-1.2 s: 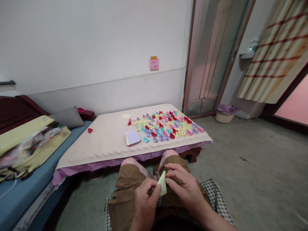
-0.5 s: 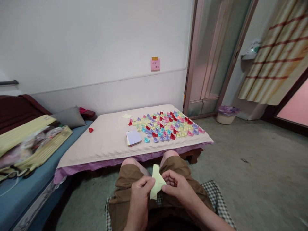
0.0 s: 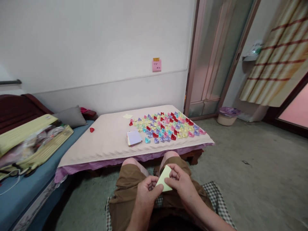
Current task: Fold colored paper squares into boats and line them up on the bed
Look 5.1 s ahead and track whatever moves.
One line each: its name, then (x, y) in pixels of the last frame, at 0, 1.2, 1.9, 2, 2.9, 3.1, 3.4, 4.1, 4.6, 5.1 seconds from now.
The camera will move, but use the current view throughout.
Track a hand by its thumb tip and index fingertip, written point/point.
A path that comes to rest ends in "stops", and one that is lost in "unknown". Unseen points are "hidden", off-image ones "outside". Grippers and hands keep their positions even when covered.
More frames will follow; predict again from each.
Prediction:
pale yellow folded paper: (165, 179) (163, 193) (162, 196) (162, 196) (165, 203) (166, 203) (167, 200) (165, 193) (164, 188) (159, 186)
left hand: (162, 185)/(162, 184) (159, 182)/(157, 183) (157, 182)/(156, 183) (158, 183)/(154, 182) (158, 191)/(155, 189) (157, 191)/(157, 194) (156, 181)/(158, 194) (158, 181)/(158, 190) (153, 178)/(154, 184) (156, 182)/(157, 183)
right hand: (164, 180)/(164, 170) (163, 184)/(164, 189) (162, 186)/(163, 191) (162, 186)/(163, 192) (161, 192)/(164, 195) (162, 193)/(165, 195) (163, 189)/(167, 192) (163, 188)/(162, 188) (164, 183)/(166, 186) (160, 183)/(159, 189)

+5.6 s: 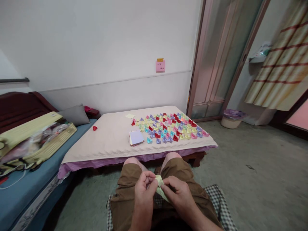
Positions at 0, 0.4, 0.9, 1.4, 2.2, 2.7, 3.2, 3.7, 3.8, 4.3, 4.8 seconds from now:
pale yellow folded paper: (160, 187) (159, 183) (162, 191) (160, 194) (163, 201) (164, 197) (167, 191) (165, 194) stops
left hand: (158, 180)/(155, 178) (161, 180)/(157, 180) (160, 181)/(160, 187) (158, 179)/(157, 181) (158, 180)/(155, 171) (160, 184)/(156, 171) (161, 180)/(157, 180) (157, 180)/(158, 181) (156, 179)/(157, 183) (157, 182)/(158, 184) (159, 179)/(155, 178)
right hand: (161, 184)/(161, 190) (162, 183)/(162, 190) (161, 184)/(161, 191) (161, 188)/(161, 193) (162, 192)/(165, 197) (163, 189)/(165, 194) (166, 185)/(167, 185) (164, 188)/(164, 187) stops

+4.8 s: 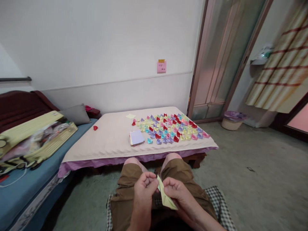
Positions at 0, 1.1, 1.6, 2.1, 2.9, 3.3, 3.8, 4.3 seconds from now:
pale yellow folded paper: (165, 196) (165, 196) (163, 188) (161, 184) (163, 187) (164, 185) (165, 186) (164, 188)
left hand: (159, 179)/(156, 179) (160, 186)/(157, 180) (152, 178)/(153, 177) (150, 175)/(151, 171) (162, 187)/(164, 173) (162, 185)/(160, 174) (162, 184)/(158, 185) (165, 187)/(162, 184)
right hand: (164, 190)/(164, 189) (166, 193)/(166, 190) (172, 185)/(172, 184) (174, 186)/(170, 186) (169, 185)/(167, 184) (168, 184)/(168, 179) (166, 185)/(166, 181) (166, 187)/(166, 183)

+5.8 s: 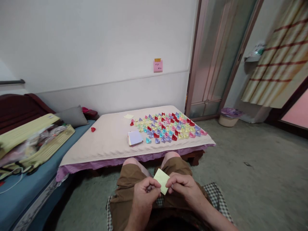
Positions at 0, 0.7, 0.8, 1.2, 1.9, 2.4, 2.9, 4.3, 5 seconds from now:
left hand: (159, 190)/(160, 188) (163, 186)/(156, 175) (164, 186)/(159, 178) (164, 186)/(161, 189) (162, 185)/(159, 191) (157, 179)/(157, 187) (163, 189)/(163, 181) (160, 180)/(158, 180) (162, 183)/(163, 182)
right hand: (170, 185)/(168, 190) (165, 179)/(168, 184) (165, 180)/(168, 185) (163, 183)/(165, 189) (163, 184)/(167, 191) (164, 181)/(169, 188) (164, 175)/(171, 183) (163, 184)/(162, 182) (163, 182)/(164, 184)

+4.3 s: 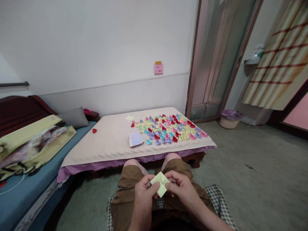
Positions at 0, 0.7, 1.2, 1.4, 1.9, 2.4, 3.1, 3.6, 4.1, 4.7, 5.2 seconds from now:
pale yellow folded paper: (161, 184) (164, 186) (164, 189) (165, 186) (162, 186) (163, 189) (164, 194) (163, 194) (161, 190) (163, 185) (162, 185)
left hand: (161, 181)/(159, 181) (163, 184)/(163, 182) (160, 187)/(163, 192) (163, 191)/(162, 188) (162, 187)/(155, 175) (162, 187)/(162, 187) (160, 186)/(160, 193) (163, 186)/(163, 194) (158, 181)/(157, 189) (168, 189)/(167, 194) (165, 188)/(162, 197)
right hand: (164, 184)/(163, 183) (164, 182)/(165, 185) (172, 189)/(167, 194) (172, 188)/(165, 193) (173, 188)/(169, 185) (169, 187)/(171, 196) (167, 190)/(169, 200) (166, 189)/(169, 198) (169, 186)/(172, 196) (167, 183)/(170, 191) (169, 187)/(168, 190)

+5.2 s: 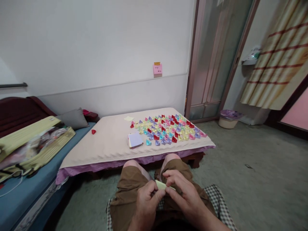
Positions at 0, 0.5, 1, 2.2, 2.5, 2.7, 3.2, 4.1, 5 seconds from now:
pale yellow folded paper: (161, 185) (163, 187) (164, 195) (161, 183) (162, 182) (163, 183) (160, 181) (160, 185) (161, 189)
left hand: (164, 188)/(161, 197) (165, 190)/(162, 199) (163, 187)/(165, 186) (161, 188)/(162, 185) (158, 186)/(162, 185) (158, 185)/(162, 185) (154, 181)/(157, 187) (158, 184)/(155, 178) (161, 188)/(158, 181)
right hand: (168, 187)/(168, 190) (167, 188)/(166, 192) (167, 191)/(168, 196) (164, 180)/(167, 183) (165, 179)/(167, 181) (164, 177)/(166, 180) (159, 188)/(160, 186) (163, 186)/(162, 189) (164, 188)/(163, 189)

